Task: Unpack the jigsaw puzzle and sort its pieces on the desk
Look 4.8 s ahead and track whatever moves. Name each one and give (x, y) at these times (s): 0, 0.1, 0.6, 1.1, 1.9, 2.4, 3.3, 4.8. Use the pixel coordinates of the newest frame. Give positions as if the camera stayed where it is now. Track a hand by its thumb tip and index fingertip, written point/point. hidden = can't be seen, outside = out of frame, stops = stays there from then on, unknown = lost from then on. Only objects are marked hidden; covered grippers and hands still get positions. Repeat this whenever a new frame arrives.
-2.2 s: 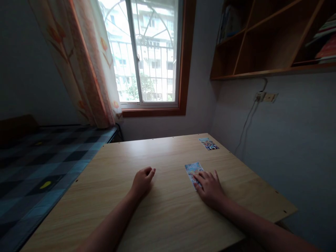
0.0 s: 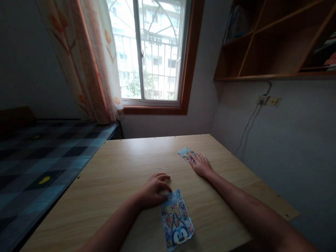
Bluey reference picture sheet: (176, 217) (174, 219) (171, 227) (172, 232) (173, 231) (174, 230) (172, 224) (172, 224)
assembled Bluey jigsaw puzzle: (188, 155) (181, 160) (170, 171) (170, 175) (169, 180) (169, 181) (168, 181) (168, 184)
left hand: (165, 200)/(173, 193) (164, 201)/(172, 195) (168, 202)/(174, 202) (171, 204)/(176, 204) (159, 204)/(153, 206) (161, 193)/(153, 201) (155, 163)/(154, 165) (156, 169)/(158, 168)
right hand: (190, 161)/(191, 155) (185, 164)/(184, 159) (175, 172)/(172, 170) (175, 181)/(171, 170) (175, 187)/(170, 174) (175, 185)/(170, 173) (167, 163)/(168, 159) (165, 173)/(161, 169)

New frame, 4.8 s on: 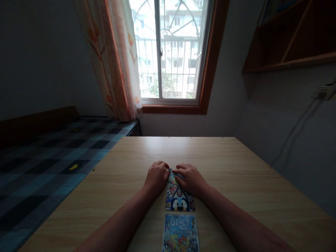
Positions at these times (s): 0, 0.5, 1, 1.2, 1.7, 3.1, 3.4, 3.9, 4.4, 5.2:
small blue puzzle piece: (170, 170) (167, 167) (163, 165) hidden hidden hidden hidden hidden hidden hidden
left hand: (167, 172)/(169, 171) (166, 166)/(165, 167) (160, 165)/(160, 164) (170, 171)/(169, 168) (172, 174)/(171, 171) (172, 174)/(172, 171) (172, 174)/(172, 171) (172, 174)/(173, 164) (172, 174)/(173, 171) (172, 174)/(172, 172)
right hand: (176, 178)/(172, 172) (178, 175)/(176, 172) (180, 173)/(176, 171) (178, 175)/(175, 171) (177, 175)/(177, 172) (188, 169)/(184, 164) (186, 168)/(187, 170) (181, 171)/(181, 168) (180, 171)/(178, 163) (181, 171)/(176, 166)

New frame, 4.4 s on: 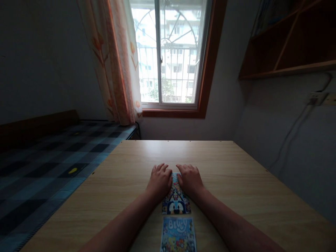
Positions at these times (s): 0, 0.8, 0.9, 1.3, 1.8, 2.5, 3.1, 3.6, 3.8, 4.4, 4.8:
small blue puzzle piece: hidden hidden hidden hidden hidden (182, 171) (174, 172) (171, 171) (163, 166) (161, 169) (165, 170)
small blue puzzle piece: hidden hidden hidden hidden hidden hidden (178, 172) (177, 170) (182, 167) (184, 168) (174, 170)
left hand: (171, 177)/(172, 175) (171, 177)/(171, 175) (171, 177)/(171, 175) (171, 177)/(172, 175) (171, 178)/(172, 175) (171, 178)/(172, 175) (172, 171)/(175, 174) (169, 169)/(171, 172) (160, 165)/(162, 167) (155, 168)/(155, 167) (160, 170)/(164, 168)
right hand: (179, 175)/(177, 167) (180, 175)/(175, 170) (181, 174)/(176, 170) (186, 170)/(181, 165) (186, 173)/(182, 172) (185, 169)/(183, 170) (179, 172)/(177, 172) (180, 170)/(178, 170) (184, 167)/(183, 167) (188, 168)/(184, 167) (178, 172)/(173, 166)

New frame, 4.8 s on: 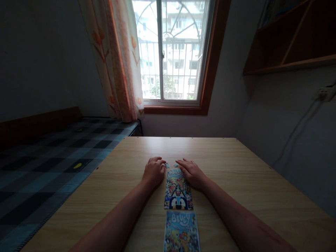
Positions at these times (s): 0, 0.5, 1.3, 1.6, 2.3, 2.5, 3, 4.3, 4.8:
left hand: (163, 166)/(166, 164) (165, 167)/(170, 164) (170, 169)/(171, 164) (175, 175)/(173, 173) (174, 174)/(174, 172) stops
right hand: (181, 168)/(175, 162) (179, 171)/(174, 166) (176, 182)/(176, 167) (177, 177)/(176, 164) (183, 172)/(180, 170) (183, 172)/(182, 170) (182, 171)/(180, 171) (192, 164)/(187, 161) (185, 170)/(180, 165)

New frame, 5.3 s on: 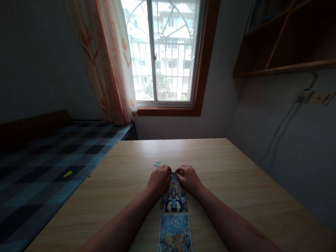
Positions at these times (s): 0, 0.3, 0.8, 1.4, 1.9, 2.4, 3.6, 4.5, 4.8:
small blue puzzle piece: hidden (171, 172) (166, 167) (156, 164) hidden hidden hidden hidden hidden
left hand: (169, 174)/(170, 174) (169, 173)/(172, 172) (164, 168)/(168, 166) (153, 161)/(155, 158) (171, 172)/(172, 174) stops

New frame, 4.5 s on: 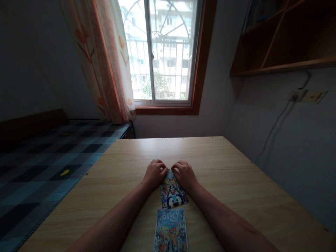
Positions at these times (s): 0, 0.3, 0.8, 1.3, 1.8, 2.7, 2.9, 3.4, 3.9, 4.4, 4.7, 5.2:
small blue puzzle piece: hidden hidden hidden hidden (168, 166) (168, 166) (168, 165) (152, 158) (152, 161) (153, 162) stops
small blue puzzle piece: hidden hidden hidden hidden hidden hidden (170, 168) (172, 165) (171, 166) (170, 167) (158, 157) (151, 161)
left hand: (166, 169)/(166, 172) (166, 168)/(166, 171) (167, 169)/(167, 172) (165, 167)/(166, 169) (165, 165)/(166, 167) (167, 165)/(167, 167) (166, 164)/(166, 167) (150, 157)/(150, 160) (152, 159)/(152, 159) (170, 169)/(172, 167) (156, 159)/(157, 157) (148, 160)/(149, 157)

